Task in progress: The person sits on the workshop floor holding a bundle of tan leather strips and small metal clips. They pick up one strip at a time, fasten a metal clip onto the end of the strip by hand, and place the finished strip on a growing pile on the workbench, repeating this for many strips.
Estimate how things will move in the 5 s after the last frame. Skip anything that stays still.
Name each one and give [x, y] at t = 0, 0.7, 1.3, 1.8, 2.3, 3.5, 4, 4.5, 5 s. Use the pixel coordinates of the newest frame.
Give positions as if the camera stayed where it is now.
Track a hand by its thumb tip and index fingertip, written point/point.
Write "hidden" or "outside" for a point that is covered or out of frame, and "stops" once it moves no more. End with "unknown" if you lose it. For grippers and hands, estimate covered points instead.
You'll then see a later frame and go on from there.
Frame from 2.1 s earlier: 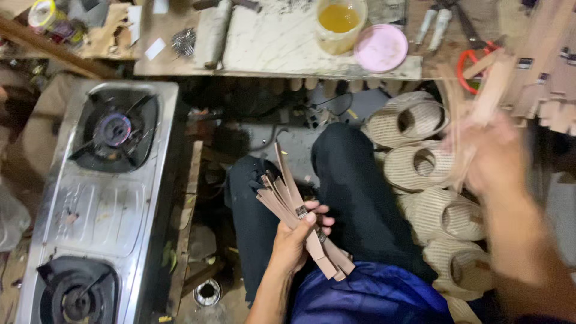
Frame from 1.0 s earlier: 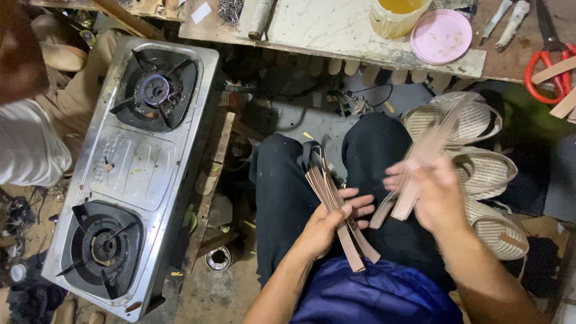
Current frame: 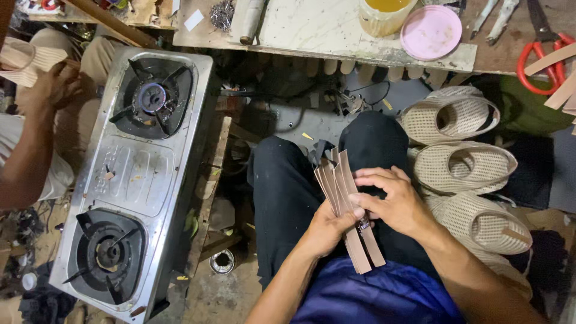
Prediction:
small bundle of tan leather strips: [349, 209] [356, 228] [380, 195] [427, 177] [429, 172] [285, 133] outside hidden hidden
large bundle of tan leather strips: [563, 88] [563, 88] [563, 88] outside outside outside [340, 6] outside outside
left hand: [362, 211]/[364, 193] [367, 234]/[361, 202] [392, 191]/[393, 182] [439, 177]/[441, 172] [440, 169]/[446, 164] [285, 114]/[295, 110] outside outside outside
right hand: [358, 199]/[359, 182] [358, 222]/[351, 207] outside outside outside outside outside outside outside

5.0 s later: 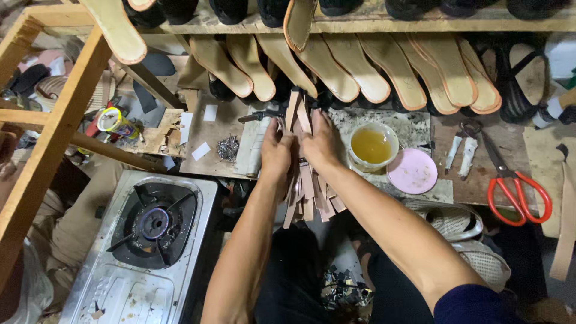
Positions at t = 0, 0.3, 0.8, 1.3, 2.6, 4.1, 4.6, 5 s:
pincers with white handles: [463, 149] [463, 149] [463, 149] [463, 149] [463, 149] outside outside outside
red-handled scissors: [510, 182] [510, 182] [510, 182] [510, 182] [501, 200] outside hidden hidden
left hand: [290, 132]/[275, 115] [303, 223]/[266, 192] [262, 201]/[281, 182] [258, 277]/[242, 257] [269, 264]/[261, 253] [265, 269]/[261, 260] [273, 272]/[273, 271] [289, 270]/[287, 273]
right hand: [302, 127]/[315, 99] [310, 169]/[318, 137] [436, 262]/[452, 237] [494, 209]/[509, 194] [521, 234]/[536, 213] outside outside outside

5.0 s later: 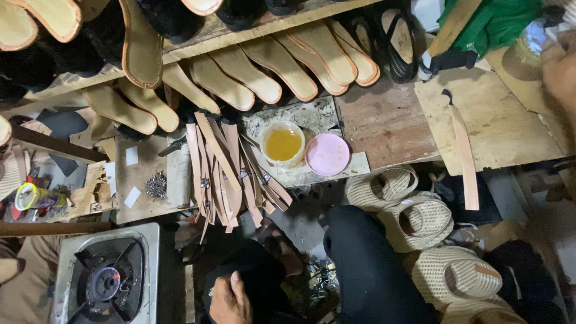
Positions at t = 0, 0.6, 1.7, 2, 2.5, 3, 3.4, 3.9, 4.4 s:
tan leather strip with black tip: [464, 151] [464, 151] [285, 289] outside outside outside outside [249, 307] [275, 311]
left hand: [235, 275]/[235, 278] [228, 286]/[226, 293] [273, 265]/[274, 254] [243, 323]/[248, 313] outside outside [261, 301]/[262, 295] [271, 282]/[272, 277] [274, 295]/[285, 279]
right hand: [527, 50]/[535, 38] [412, 149]/[421, 134] [316, 274]/[308, 256] [313, 307]/[302, 286] outside/[325, 307] [330, 303]/[322, 279] [330, 266]/[332, 262] [308, 284]/[295, 260] [314, 297]/[297, 290]

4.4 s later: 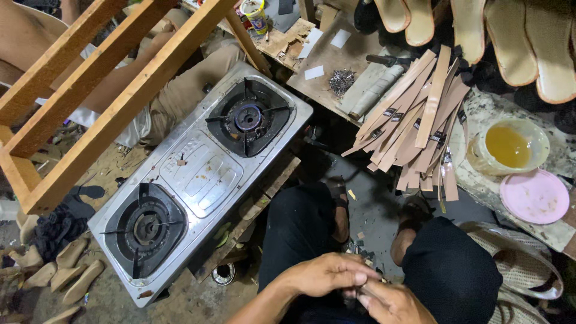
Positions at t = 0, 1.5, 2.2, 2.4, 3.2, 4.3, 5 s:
tan leather strip with black tip: [362, 290] [351, 284] [378, 276] [373, 278] [337, 302] [313, 284] [331, 307]
left hand: [362, 274]/[375, 271] [350, 275]/[353, 278] [352, 271]/[358, 264] [364, 269]/[367, 265] [341, 274]/[342, 273] [334, 252]/[338, 246] [342, 267]/[354, 260]
right hand: [368, 300]/[355, 279] [354, 289]/[349, 261] [374, 272]/[379, 246] [370, 276]/[377, 248] [464, 199]/[485, 180] [490, 167]/[506, 171] [371, 271]/[358, 257]

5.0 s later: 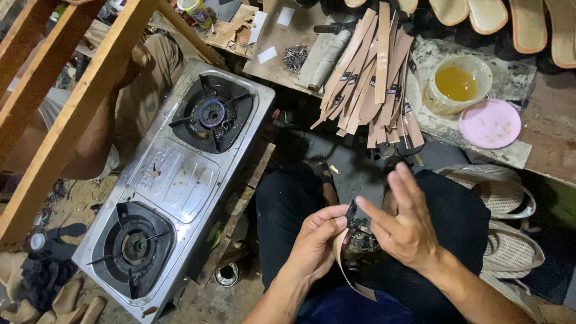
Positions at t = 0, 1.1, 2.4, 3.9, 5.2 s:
tan leather strip with black tip: [340, 252] [329, 240] [324, 212] [330, 196] [316, 224]
left hand: [344, 220]/[353, 210] [322, 212]/[331, 195] [335, 225]/[336, 213] [337, 200]/[342, 195] [337, 202]/[331, 196]
right hand: [372, 217]/[356, 204] [348, 254]/[358, 218] [431, 116]/[450, 85] [382, 223]/[365, 217] [382, 220]/[382, 204]

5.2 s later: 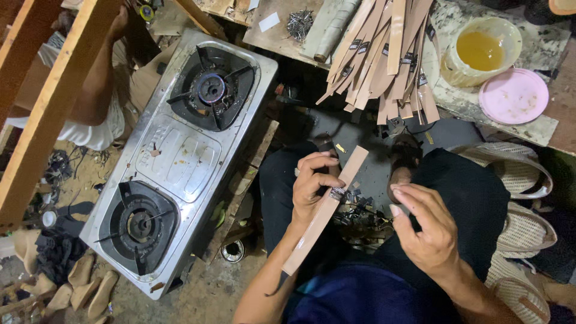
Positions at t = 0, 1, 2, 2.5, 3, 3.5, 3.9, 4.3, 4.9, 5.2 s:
tan leather strip with black tip: [324, 212] outside outside outside stops
tan leather strip with black tip: [396, 32] [396, 32] [396, 32] [396, 32] [396, 32] [335, 182] [326, 192] [340, 214] [340, 211] [348, 214]
left hand: [347, 188]/[340, 182] [350, 237]/[346, 229] [338, 222]/[340, 215] [357, 220]/[356, 221] [346, 208]/[349, 204] [312, 140]/[321, 125] [325, 164]/[334, 156] [343, 183]/[347, 176] [347, 179]/[351, 171] [356, 182]/[361, 173]
right hand: [395, 208]/[397, 191] outside outside [487, 128]/[501, 102] [395, 68]/[403, 33] [366, 233]/[359, 195] [448, 117]/[465, 92] [467, 72]/[492, 59] [428, 124]/[432, 113] [378, 190]/[375, 168]

